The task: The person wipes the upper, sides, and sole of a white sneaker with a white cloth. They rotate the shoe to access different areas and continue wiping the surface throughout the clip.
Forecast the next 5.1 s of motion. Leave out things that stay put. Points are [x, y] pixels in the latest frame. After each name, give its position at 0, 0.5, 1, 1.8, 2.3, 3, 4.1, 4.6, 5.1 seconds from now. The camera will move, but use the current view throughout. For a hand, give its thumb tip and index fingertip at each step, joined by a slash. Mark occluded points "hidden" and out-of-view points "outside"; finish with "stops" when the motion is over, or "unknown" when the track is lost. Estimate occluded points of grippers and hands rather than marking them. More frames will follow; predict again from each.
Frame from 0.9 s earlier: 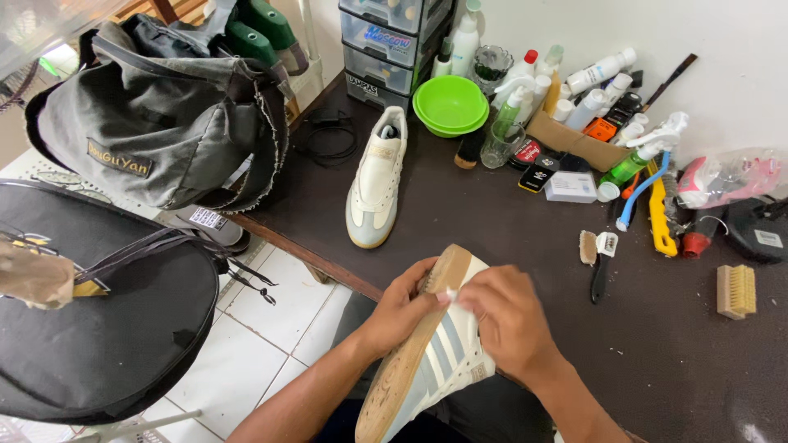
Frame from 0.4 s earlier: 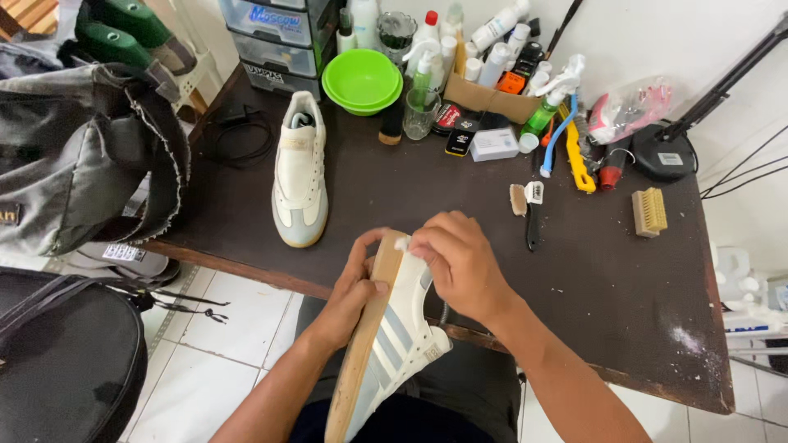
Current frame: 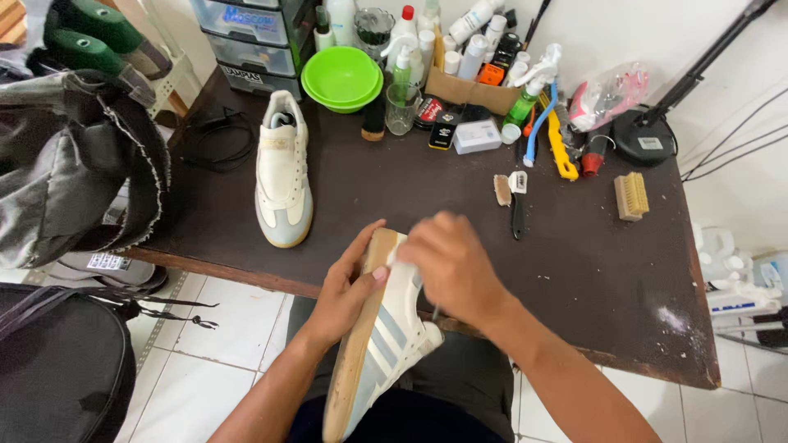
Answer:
white sneaker with grey stripes and gum sole: [377, 330] [369, 346] [376, 331] [384, 337] [383, 348] [382, 344] [364, 351] [365, 351] [353, 349]
small white cloth: [394, 257] hidden hidden [427, 232] [415, 281] [406, 298] hidden hidden hidden
left hand: [383, 272]/[382, 225] [389, 267]/[403, 231] [372, 259]/[385, 226] [383, 293]/[375, 228] [379, 344]/[393, 257] [344, 280]/[394, 272] [312, 248]/[347, 247] [307, 246]/[341, 243] [322, 243]/[356, 242]
right hand: [404, 259]/[404, 269] [420, 284]/[406, 300] [413, 299]/[408, 306] [443, 242]/[433, 249] [432, 290]/[427, 298] [409, 308]/[411, 313] [413, 322]/[407, 344] [408, 325]/[406, 337] [385, 325]/[386, 331]

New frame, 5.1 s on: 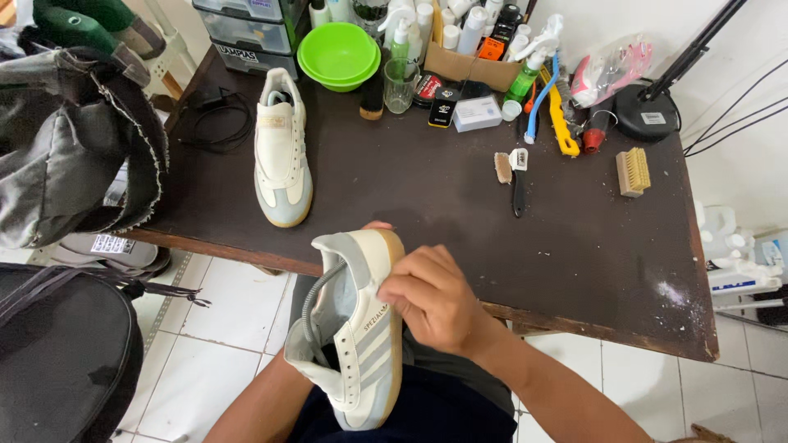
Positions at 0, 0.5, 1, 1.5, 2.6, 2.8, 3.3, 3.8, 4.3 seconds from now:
white sneaker with grey stripes and gum sole: [353, 327] [363, 326] [369, 311] [345, 274] [359, 258] [368, 262] [369, 266] [372, 255] [373, 248]
small white cloth: hidden hidden [394, 261] [408, 246] [400, 261] [390, 272] [395, 271] hidden hidden
left hand: [320, 224]/[355, 223] [322, 228]/[355, 227] [314, 230]/[348, 229] [312, 199]/[358, 199] [298, 268]/[384, 230] [311, 285]/[378, 244] [333, 303]/[371, 260] [360, 282]/[385, 220] [368, 269]/[382, 211]
right hand: [382, 297]/[383, 304] [403, 268]/[398, 271] [402, 265]/[400, 276] [413, 243]/[411, 259] [416, 259]/[405, 264] [397, 274]/[386, 279] [411, 266]/[396, 278] [391, 309]/[379, 324] [387, 318]/[376, 330]

